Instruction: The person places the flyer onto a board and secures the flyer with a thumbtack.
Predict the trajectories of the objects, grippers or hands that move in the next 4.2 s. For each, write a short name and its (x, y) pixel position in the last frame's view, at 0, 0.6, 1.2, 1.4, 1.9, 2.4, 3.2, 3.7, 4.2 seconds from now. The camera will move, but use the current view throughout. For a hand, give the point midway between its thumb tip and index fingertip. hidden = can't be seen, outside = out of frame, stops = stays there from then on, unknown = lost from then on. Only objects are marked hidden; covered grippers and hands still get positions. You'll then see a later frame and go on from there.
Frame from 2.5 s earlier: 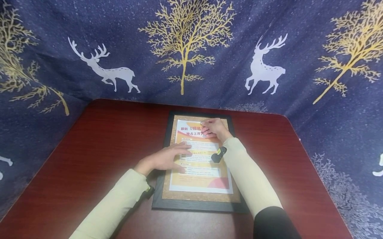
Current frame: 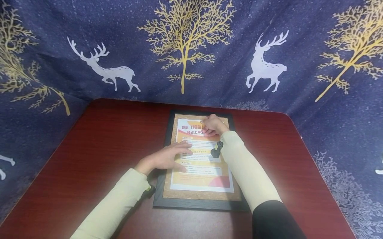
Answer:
right hand: (202, 124) (202, 123) (202, 122) (202, 122) (202, 125) (202, 125) (202, 126) (202, 125) (208, 130)

